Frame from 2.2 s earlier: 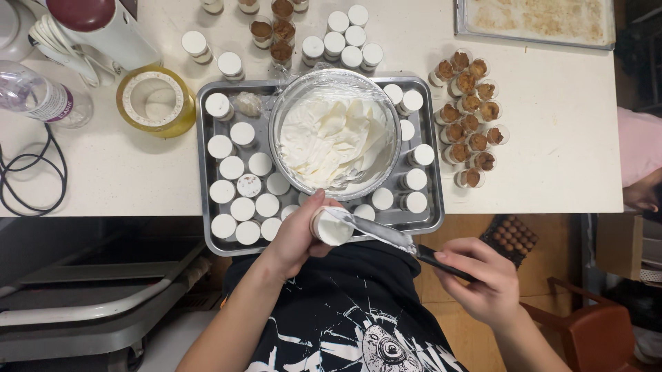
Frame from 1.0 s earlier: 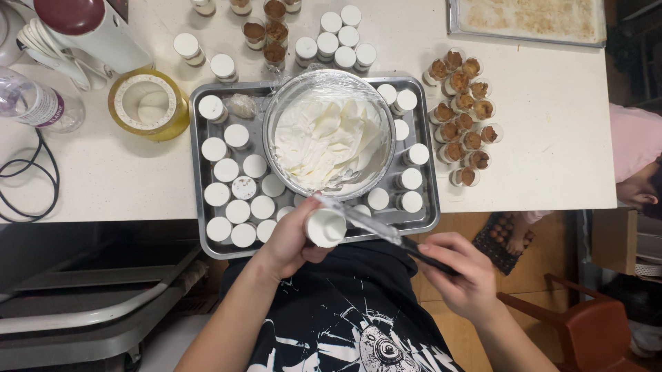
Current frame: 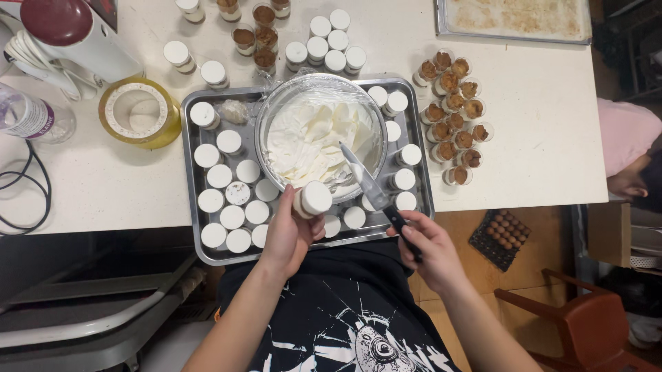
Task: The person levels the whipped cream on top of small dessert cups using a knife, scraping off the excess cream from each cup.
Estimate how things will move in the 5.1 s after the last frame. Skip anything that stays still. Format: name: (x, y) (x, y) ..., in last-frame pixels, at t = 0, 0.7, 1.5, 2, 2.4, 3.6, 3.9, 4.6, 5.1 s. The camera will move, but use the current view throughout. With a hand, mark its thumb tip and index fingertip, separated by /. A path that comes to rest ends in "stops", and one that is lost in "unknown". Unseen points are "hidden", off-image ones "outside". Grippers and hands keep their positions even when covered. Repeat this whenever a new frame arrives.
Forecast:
black-handled knife: (381, 200) (416, 247) (354, 229) (361, 259) (377, 236) (373, 247) (372, 244) (342, 253) (403, 237)
small dessert cup: (312, 199) (318, 198) (317, 209) (312, 209) (323, 224) (316, 233) (303, 209) (302, 212) (301, 215)
left hand: (287, 187)/(315, 194) (323, 219)/(306, 187) (326, 219)/(299, 203) (323, 224)/(296, 202) (326, 245)/(318, 204) (296, 242)/(313, 213) (311, 231)/(282, 196) (319, 214)/(277, 204) (319, 224)/(271, 200)
right hand: (407, 231)/(399, 214) (427, 286)/(428, 267) (383, 278)/(375, 247) (397, 294)/(377, 270) (409, 264)/(389, 246) (409, 271)/(381, 265) (401, 275)/(382, 256) (366, 280)/(343, 271) (419, 267)/(398, 251)

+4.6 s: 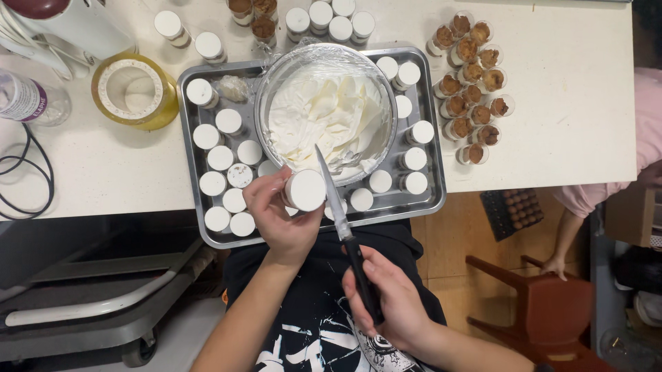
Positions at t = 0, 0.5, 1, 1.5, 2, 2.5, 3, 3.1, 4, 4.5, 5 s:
black-handled knife: (346, 234) (412, 218) (432, 205) (432, 210) (406, 207) (412, 184) (424, 183) (426, 187) (397, 171) (391, 188) (414, 214)
small dessert cup: (304, 191) (304, 194) (304, 236) (312, 214) stops
small dessert cup: (264, 31) (264, 31) (264, 31) (264, 31) (264, 31) (264, 31) (270, 35) (270, 38) (274, 210) (287, 189) (358, 191)
left hand: (324, 193)/(277, 182) (324, 204)/(271, 178) (308, 248)/(291, 213) (314, 231)/(305, 192) (309, 216)/(302, 212) (291, 158)/(281, 166) (269, 59)/(258, 26) (273, 61)/(266, 30) (294, 225)/(262, 193) (308, 206)/(276, 173) (372, 211)/(351, 176)
right hand: (371, 262)/(348, 252) (428, 250)/(406, 233) (441, 235)/(424, 221) (441, 241)/(425, 226) (421, 235)/(406, 221) (429, 211)/(419, 193) (438, 211)/(428, 195) (441, 211)/(433, 194) (418, 166)/(407, 168) (419, 217)/(408, 189) (435, 249)/(439, 231)

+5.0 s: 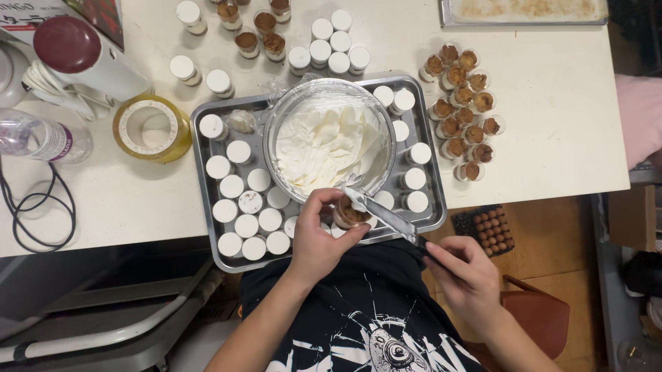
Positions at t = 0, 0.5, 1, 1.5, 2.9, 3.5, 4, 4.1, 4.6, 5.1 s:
black-handled knife: (405, 229) (421, 238) (423, 238) (360, 168) (394, 240) (413, 227) (412, 244) (412, 243) (419, 247) (422, 245)
small dessert cup: (351, 212) (338, 210) (330, 207) (280, 204) (313, 202) (324, 226) (320, 223) (321, 224) (326, 227) (322, 222)
left hand: (365, 229)/(343, 198) (351, 227)/(330, 193) (344, 225)/(324, 190) (297, 218)/(276, 189) (322, 224)/(308, 185) (323, 249)/(318, 201) (315, 249)/(317, 200) (314, 247)/(319, 200) (313, 250)/(327, 204) (316, 248)/(320, 199)
right hand: (428, 261)/(429, 244) (452, 266)/(445, 247) (467, 265)/(454, 250) (375, 183)/(369, 170) (423, 274)/(421, 259) (443, 257)/(438, 234) (460, 275)/(448, 257) (462, 274)/(448, 257) (473, 278)/(456, 260) (471, 282)/(456, 261)

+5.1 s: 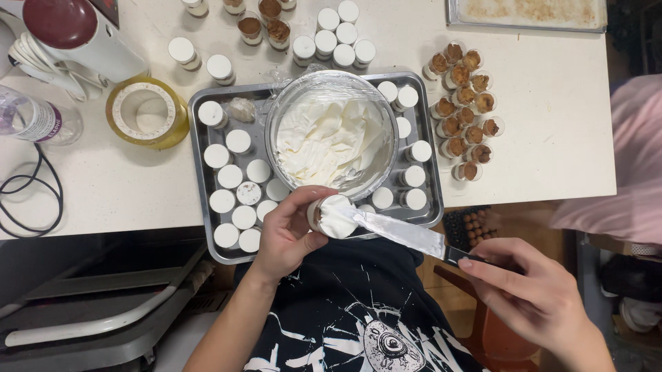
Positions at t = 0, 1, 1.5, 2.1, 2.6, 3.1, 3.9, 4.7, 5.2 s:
black-handled knife: (429, 243) (426, 236) (418, 244) (422, 248) (404, 230) (408, 232) (409, 242) (402, 235) (376, 262)
small dessert cup: (332, 216) (332, 212) (329, 206) (336, 214) (328, 199) (325, 202) (328, 203) (312, 214) (317, 216)
left hand: (325, 242)/(329, 193) (336, 236)/(318, 200) (336, 232)/(313, 200) (340, 239)/(322, 202) (338, 228)/(319, 190) (330, 223)/(306, 193) (314, 213)/(323, 185) (285, 192)/(320, 198) (293, 196)/(323, 204)
right hand: (476, 281)/(464, 260) (473, 276)/(461, 253) (466, 282)/(454, 262) (474, 286)/(457, 262) (444, 266)/(436, 253) (439, 265)/(434, 238) (438, 280)/(433, 258) (434, 264)/(432, 243) (423, 288)/(412, 267)

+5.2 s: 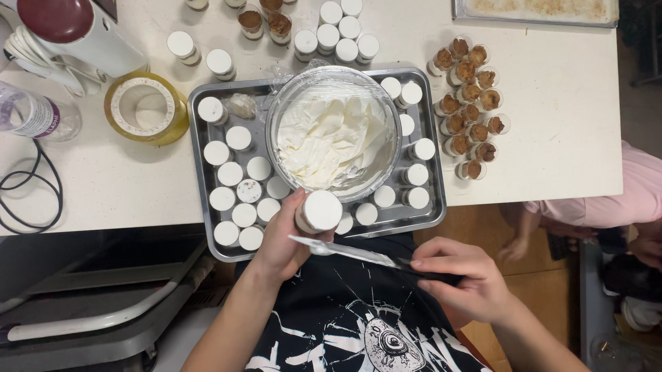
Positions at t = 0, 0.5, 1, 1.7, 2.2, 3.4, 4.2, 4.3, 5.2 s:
black-handled knife: (379, 259) (375, 230) (365, 230) (380, 221) (374, 243) (385, 209) (419, 219) (405, 222) (364, 261)
small dessert cup: (320, 212) (305, 203) (312, 219) (317, 212) (311, 226) (314, 205) (334, 200) (336, 204) (324, 198)
left hand: (296, 191)/(325, 199) (296, 185)/(325, 206) (298, 193)/(325, 216) (294, 189)/(327, 201) (309, 199)/(333, 225) (294, 187)/(323, 204) (339, 222)/(323, 182) (341, 226)/(323, 184) (331, 222)/(313, 188)
right hand: (425, 286)/(415, 265) (409, 264)/(403, 249) (409, 261)/(400, 243) (411, 261)/(408, 237) (403, 268)/(399, 258) (421, 244)/(413, 226) (447, 263)/(444, 238) (434, 262)/(427, 237) (406, 297)/(393, 275)

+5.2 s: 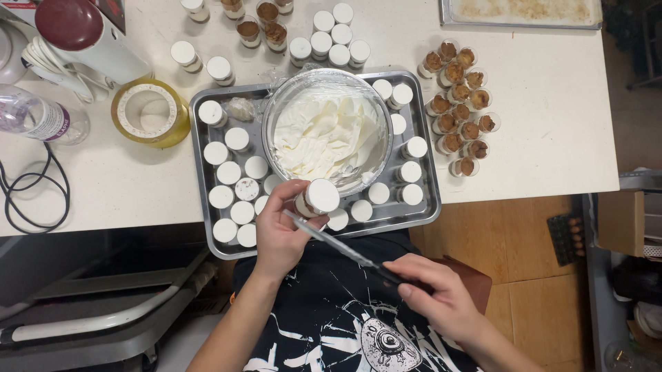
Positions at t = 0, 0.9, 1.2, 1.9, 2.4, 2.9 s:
black-handled knife: (358, 257) (406, 220) (457, 226) (377, 245) (454, 221) (412, 207)
small dessert cup: (319, 197) (309, 193) (345, 201) (343, 204) (360, 221) (362, 241)
left hand: (325, 221)/(308, 188) (318, 213)/(295, 183) (351, 221)/(331, 186) (355, 226)/(330, 193) (363, 241)/(344, 208) (363, 260)/(343, 212)
right hand: (401, 292)/(387, 270) (421, 254)/(416, 233) (444, 263)/(444, 261) (400, 271)/(409, 250) (405, 257)/(418, 260) (372, 262)/(393, 213)

